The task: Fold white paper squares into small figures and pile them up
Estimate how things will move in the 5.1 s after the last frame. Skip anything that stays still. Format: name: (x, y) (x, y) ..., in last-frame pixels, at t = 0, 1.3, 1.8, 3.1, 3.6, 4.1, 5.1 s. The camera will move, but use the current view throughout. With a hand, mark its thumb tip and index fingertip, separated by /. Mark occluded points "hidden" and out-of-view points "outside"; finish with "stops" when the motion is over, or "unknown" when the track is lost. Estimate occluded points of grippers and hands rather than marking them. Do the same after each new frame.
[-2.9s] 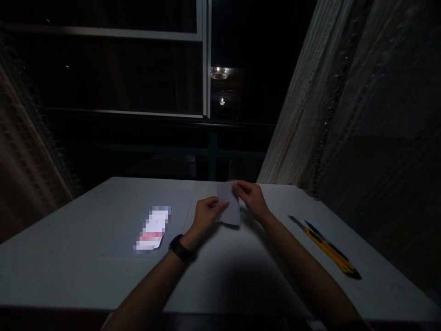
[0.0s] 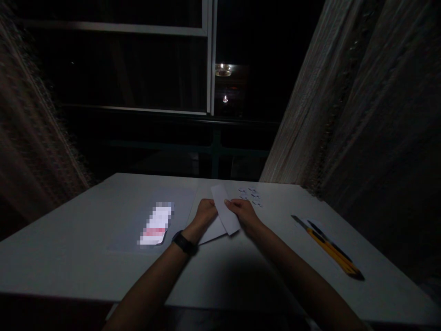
folded white paper: (223, 215) (232, 204) (233, 204) (230, 212) (229, 211) (228, 215) (226, 212)
right hand: (226, 202)/(226, 209) (238, 199)/(237, 197) (240, 200)/(237, 196) (235, 196)/(239, 206) (236, 196)/(237, 202) (233, 200)/(236, 208) (234, 202)/(235, 208)

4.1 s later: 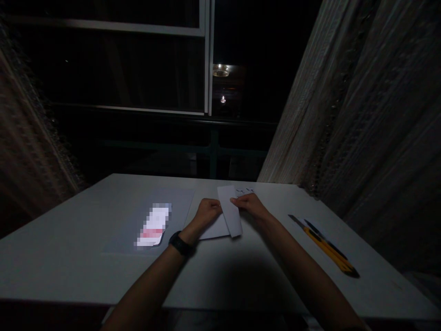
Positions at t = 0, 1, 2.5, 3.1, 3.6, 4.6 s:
left hand: (227, 208)/(226, 213) (226, 200)/(220, 209) (232, 215)/(231, 213) (229, 211)/(230, 209) (218, 193)/(215, 198) (217, 201)/(217, 198)

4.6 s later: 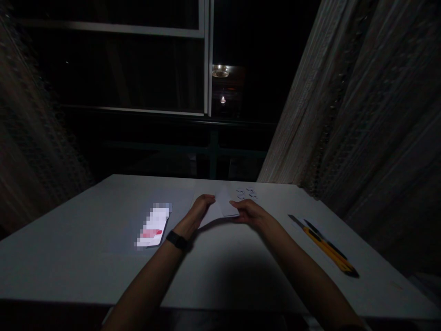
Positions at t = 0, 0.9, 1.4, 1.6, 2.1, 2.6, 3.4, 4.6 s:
left hand: (216, 201)/(216, 198) (226, 210)/(225, 205) (223, 201)/(222, 203) (223, 203)/(221, 204) (223, 201)/(220, 204) (223, 203)/(220, 206) (221, 200)/(218, 207) (223, 205)/(219, 210)
right hand: (231, 204)/(229, 205) (227, 205)/(233, 214) (228, 203)/(234, 213) (228, 204)/(231, 214) (227, 207)/(229, 215) (227, 208)/(228, 217) (226, 210)/(232, 219) (226, 206)/(230, 213)

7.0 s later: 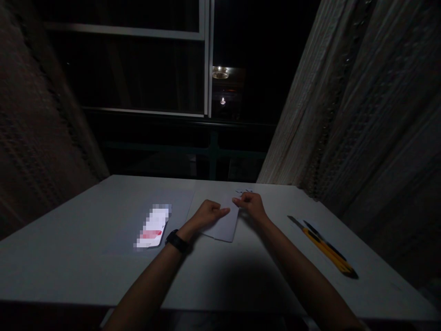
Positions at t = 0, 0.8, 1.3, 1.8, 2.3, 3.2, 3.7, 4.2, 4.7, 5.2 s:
folded white paper: (225, 220) (225, 222) (225, 223) (224, 220) (223, 218) (218, 211) (217, 208) (218, 208) stops
left hand: (230, 211)/(215, 217) (230, 210)/(221, 220) (230, 212)/(219, 220) (229, 208)/(221, 217) (226, 203)/(220, 213) (219, 198)/(217, 206) (218, 200)/(216, 206) (222, 203)/(223, 209) (223, 200)/(222, 210) (223, 199)/(224, 208)
right hand: (233, 200)/(242, 206) (234, 195)/(241, 206) (235, 195)/(241, 206) (231, 199)/(238, 209) (230, 199)/(236, 210) (227, 201)/(234, 215) (228, 200)/(236, 214) (233, 197)/(238, 214) (231, 197)/(236, 216) (231, 196)/(235, 218)

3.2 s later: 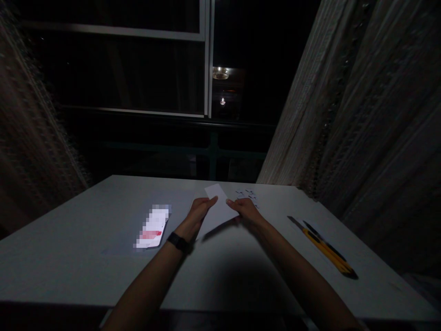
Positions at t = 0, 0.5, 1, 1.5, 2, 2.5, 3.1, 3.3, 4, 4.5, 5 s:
folded white paper: (218, 211) (217, 207) (218, 208) (220, 207) (221, 208) (218, 206) (217, 211) (219, 208) (221, 199) (220, 193) (216, 201)
left hand: (219, 198)/(217, 205) (219, 199)/(216, 206) (222, 203)/(223, 209) (223, 199)/(223, 210) (223, 199)/(224, 208) (211, 204)/(219, 201) (224, 201)/(221, 200) (224, 205)/(217, 199) (224, 199)/(215, 192) (223, 201)/(222, 194) (221, 199)/(221, 197)
right hand: (228, 201)/(234, 215) (229, 199)/(236, 214) (233, 196)/(239, 213) (231, 197)/(236, 216) (231, 196)/(235, 217) (231, 197)/(229, 208) (228, 199)/(228, 214) (229, 201)/(226, 211) (235, 196)/(227, 209) (235, 196)/(224, 204) (242, 189)/(223, 194)

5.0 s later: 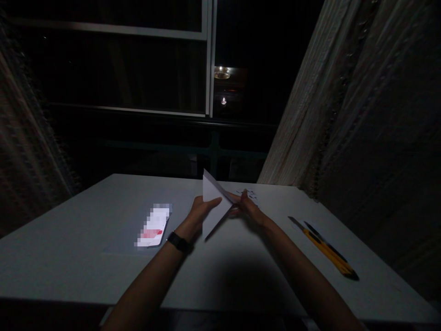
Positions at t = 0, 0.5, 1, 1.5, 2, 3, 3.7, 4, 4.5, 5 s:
folded white paper: (216, 201) (219, 208) (222, 206) (216, 212) (216, 212) (221, 224) (220, 232) (220, 231) (224, 228) (220, 199)
left hand: (221, 199)/(221, 198) (219, 196)/(223, 204) (212, 190)/(221, 197) (219, 198)/(217, 197) (218, 196)/(216, 197) (228, 208)/(215, 213) (230, 221)/(225, 220) (229, 221)/(222, 219) (230, 220)/(225, 218) (227, 196)/(222, 201)
right hand: (243, 190)/(223, 195) (231, 204)/(233, 212) (230, 205)/(235, 211) (225, 214)/(230, 218) (225, 208)/(228, 215) (227, 209)/(235, 210) (227, 207)/(236, 211) (229, 205)/(238, 210) (235, 192)/(239, 202) (226, 193)/(231, 203)

